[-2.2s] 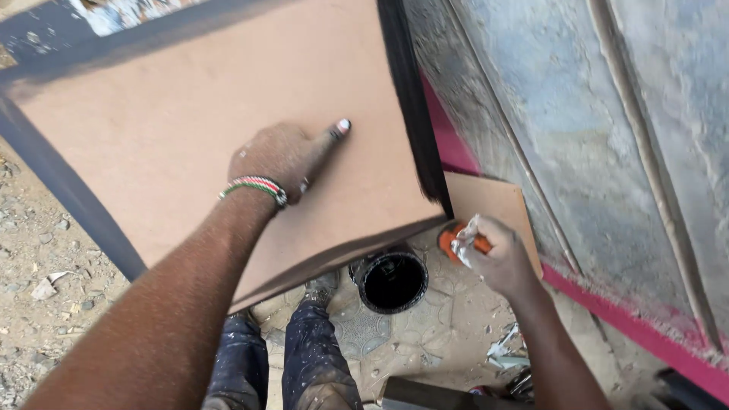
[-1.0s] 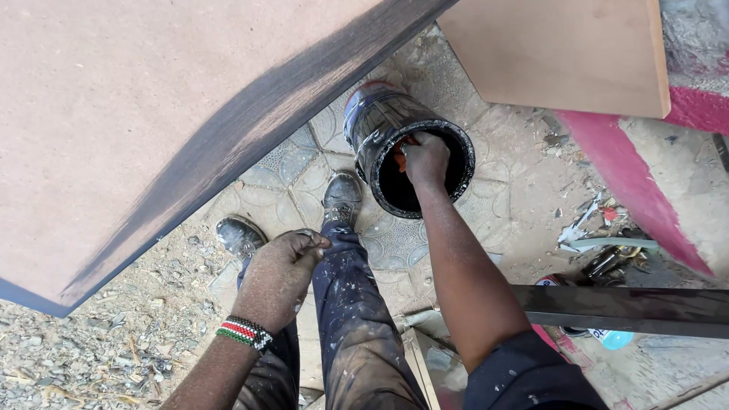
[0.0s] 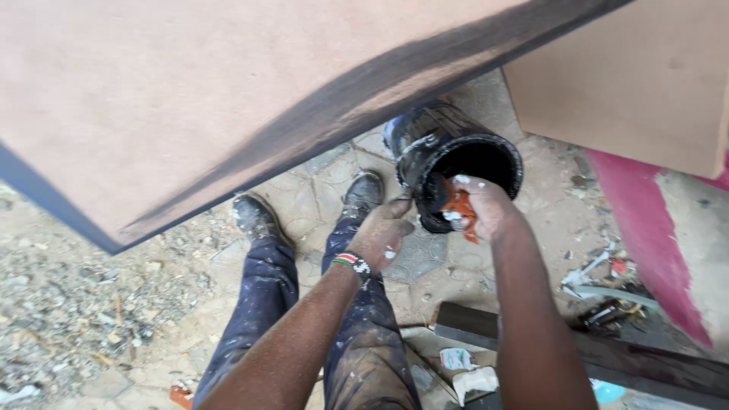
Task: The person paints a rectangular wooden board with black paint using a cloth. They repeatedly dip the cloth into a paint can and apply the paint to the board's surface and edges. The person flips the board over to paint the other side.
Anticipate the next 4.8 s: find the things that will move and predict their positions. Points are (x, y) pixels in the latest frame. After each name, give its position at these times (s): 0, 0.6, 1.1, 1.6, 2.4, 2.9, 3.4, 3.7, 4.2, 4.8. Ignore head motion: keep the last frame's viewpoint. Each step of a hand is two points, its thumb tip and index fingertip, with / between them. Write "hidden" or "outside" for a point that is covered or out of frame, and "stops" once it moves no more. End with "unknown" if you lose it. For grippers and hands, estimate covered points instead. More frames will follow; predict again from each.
orange paint-soaked cloth pad: (454, 204) (463, 200) (450, 196) (455, 194) (447, 199) (445, 132) (294, 168) outside (355, 121) (40, 215)
left hand: (412, 220)/(418, 185) (401, 222)/(414, 193) (403, 221)/(414, 191) (342, 145)/(376, 142) (349, 197)/(350, 229) outside/(140, 33) outside outside outside outside
right hand: (452, 185)/(455, 186) (457, 173)/(463, 181) (455, 179)/(457, 183) (468, 174)/(461, 178) (456, 194)/(452, 189) (443, 115)/(476, 94) (305, 183)/(313, 165) outside (358, 149)/(381, 121) (71, 229)/(15, 216)

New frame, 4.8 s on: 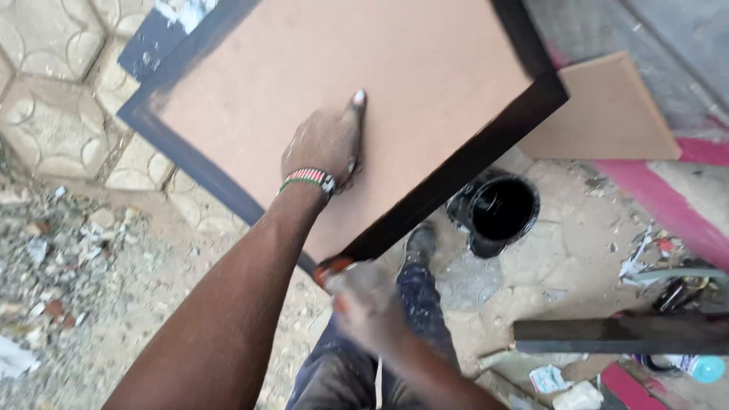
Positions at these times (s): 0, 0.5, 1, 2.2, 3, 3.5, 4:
orange paint-soaked cloth pad: (335, 276) (399, 216) (556, 61) hidden (484, 205) stops
left hand: (361, 92)/(359, 157) (357, 94)/(357, 147) (352, 90)/(354, 162) (348, 89)/(350, 139) (472, 308)/(469, 314) (462, 280)/(458, 277) (457, 276)/(455, 279)
right hand: (343, 281)/(331, 277) (409, 210)/(404, 212) (563, 53)/(557, 69) (294, 283)/(289, 282) (485, 204)/(482, 197) (481, 204)/(478, 204) (484, 199)/(479, 199)

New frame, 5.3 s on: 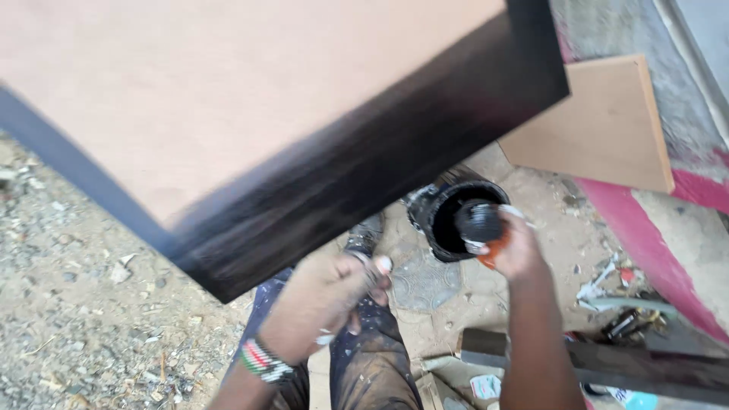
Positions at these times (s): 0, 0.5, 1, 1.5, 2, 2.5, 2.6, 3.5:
orange paint-soaked cloth pad: (483, 231) (369, 144) (271, 176) (206, 222) outside (298, 119) outside outside
left hand: (385, 263)/(378, 301) outside/(188, 68) outside/(223, 31) outside/(223, 24) outside/(213, 26) outside/(222, 20) outside/(214, 32) outside/(207, 9)
right hand: (499, 211)/(489, 212) (375, 131)/(377, 105) (280, 175)/(285, 177) (213, 228)/(220, 210) outside (295, 114)/(301, 115) outside outside

